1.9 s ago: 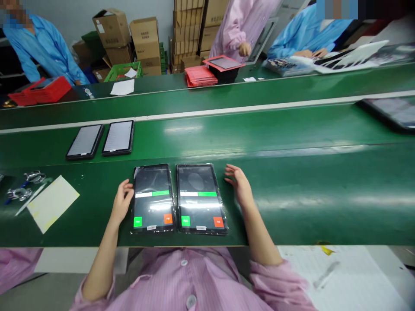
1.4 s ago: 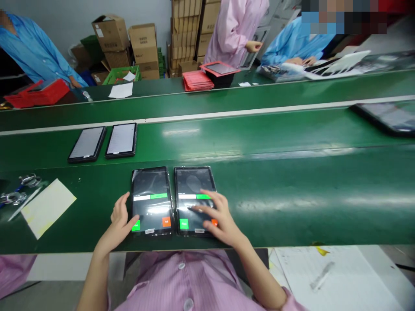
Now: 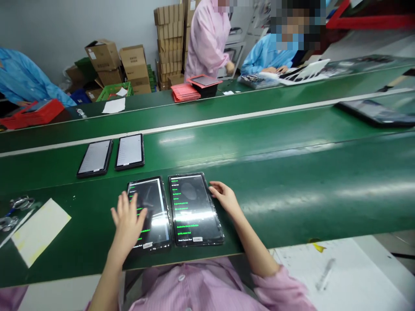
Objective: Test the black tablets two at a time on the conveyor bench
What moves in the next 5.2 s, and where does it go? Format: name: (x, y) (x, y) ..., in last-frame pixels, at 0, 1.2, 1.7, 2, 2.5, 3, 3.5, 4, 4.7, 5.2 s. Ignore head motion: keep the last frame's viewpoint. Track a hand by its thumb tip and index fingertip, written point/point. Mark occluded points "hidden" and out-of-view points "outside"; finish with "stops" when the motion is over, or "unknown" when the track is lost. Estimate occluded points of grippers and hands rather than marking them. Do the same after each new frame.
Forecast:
black tablet: (195, 208) (181, 207) (190, 189) (197, 174) (214, 140) stops
black tablet: (95, 157) (95, 157) (95, 157) (95, 157) (114, 155) (119, 152) (119, 153) (127, 167) (142, 203) (142, 203)
black tablet: (130, 151) (130, 151) (130, 151) (130, 151) (148, 147) (154, 146) (172, 170) (179, 182) (190, 200) (190, 200)
left hand: (143, 209)/(137, 197) (164, 197)/(172, 205) (177, 163)/(182, 165) unknown
right hand: (209, 189)/(209, 187) (222, 219)/(223, 223) unknown

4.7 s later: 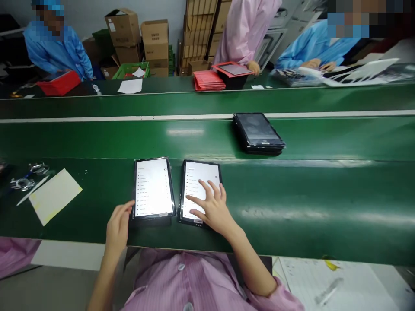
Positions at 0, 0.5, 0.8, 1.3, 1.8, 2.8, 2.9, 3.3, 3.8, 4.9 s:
left hand: (128, 210)/(135, 204) (129, 179)/(128, 169) (136, 187)/(128, 168) (134, 186)/(128, 169) (134, 183)/(128, 169) (173, 173)/(175, 154) (172, 174)/(176, 159) (169, 172)/(174, 164) (161, 159)/(161, 163) (173, 160)/(175, 156)
right hand: (190, 207)/(187, 197) (207, 205)/(201, 194) (195, 206)/(192, 195) (216, 202)/(215, 186) (198, 196)/(195, 186) (218, 165)/(209, 161) (218, 165)/(207, 167) (220, 166)/(208, 169) (221, 165)/(211, 167) (226, 158)/(217, 166)

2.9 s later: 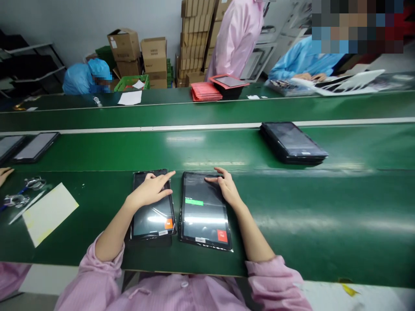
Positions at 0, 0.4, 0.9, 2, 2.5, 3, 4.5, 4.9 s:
left hand: (171, 188)/(175, 172) (169, 186)/(174, 177) (160, 172)/(160, 176) (172, 173)/(174, 168) (180, 185)/(185, 174) (161, 174)/(166, 160) (160, 186)/(162, 168) (161, 199)/(166, 168)
right hand: (218, 178)/(207, 179) (220, 179)/(209, 182) (222, 177)/(212, 179) (227, 171)/(217, 179) (238, 170)/(221, 171) (220, 178)/(211, 180) (216, 187)/(218, 169) (213, 200)/(216, 169)

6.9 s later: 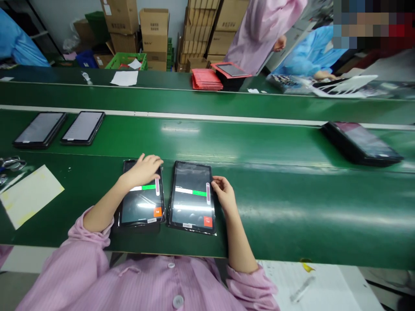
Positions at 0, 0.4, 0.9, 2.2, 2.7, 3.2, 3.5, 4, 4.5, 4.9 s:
left hand: (158, 178)/(162, 165) (152, 241)/(169, 212) (149, 237)/(170, 213) (119, 168)/(119, 165) (114, 173)/(115, 170) (115, 208)/(113, 192) (118, 209)/(113, 190) (162, 166)/(157, 160) (170, 175)/(167, 161) (181, 201)/(170, 187)
right hand: (211, 181)/(212, 178) (183, 218)/(182, 200) (172, 232)/(162, 217) (226, 180)/(220, 175) (224, 184)/(229, 182) (242, 196)/(229, 195) (180, 232)/(178, 219) (214, 173)/(211, 169) (211, 177)/(210, 173) (214, 187)/(214, 177)

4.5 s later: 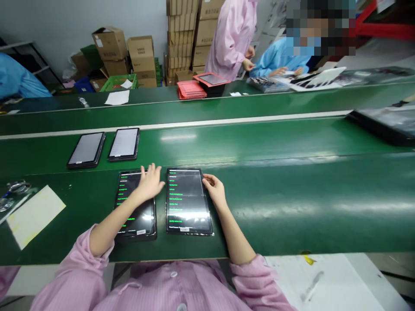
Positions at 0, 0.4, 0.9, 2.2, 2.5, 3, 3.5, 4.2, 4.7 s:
black tablet: (188, 200) (189, 201) (138, 203) (227, 146) stops
black tablet: (87, 149) (87, 149) (87, 149) hidden (112, 144) (119, 143) (120, 144) (133, 180) (139, 200)
black tablet: (124, 143) (124, 143) (124, 143) (124, 143) (145, 137) (150, 142) (177, 178) (191, 199) (191, 199)
left hand: (164, 182)/(160, 169) (175, 205)/(166, 194) (108, 216)/(112, 195) unknown
right hand: (202, 179)/(203, 176) (205, 188)/(206, 179) (179, 196)/(178, 177) (175, 162)/(170, 163) (160, 149)/(156, 151) (162, 152)/(163, 155) (192, 199)/(193, 203) (222, 232)/(225, 244) (175, 218)/(171, 206)

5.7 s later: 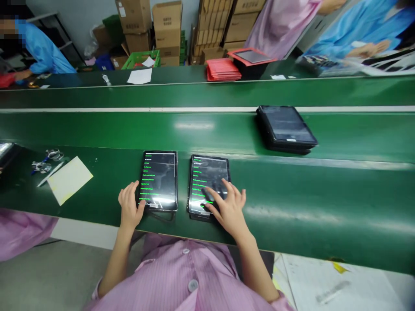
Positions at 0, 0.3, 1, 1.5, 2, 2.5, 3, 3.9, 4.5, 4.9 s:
left hand: (144, 199)/(139, 181) (139, 197)/(134, 179) (145, 186)/(145, 173) (139, 179)/(138, 160) (180, 180)/(183, 157) (177, 182)/(183, 162) (159, 145)/(165, 142) (178, 144)/(178, 155) (188, 176)/(193, 170) (185, 171)/(188, 163)
right hand: (210, 201)/(208, 189) (240, 209)/(248, 195) (212, 185)/(213, 173) (236, 159)/(233, 149) (232, 161)/(218, 164) (240, 159)/(223, 159) (242, 159)/(225, 159) (241, 158)/(228, 159) (244, 157)/(227, 162) (248, 157)/(227, 155)

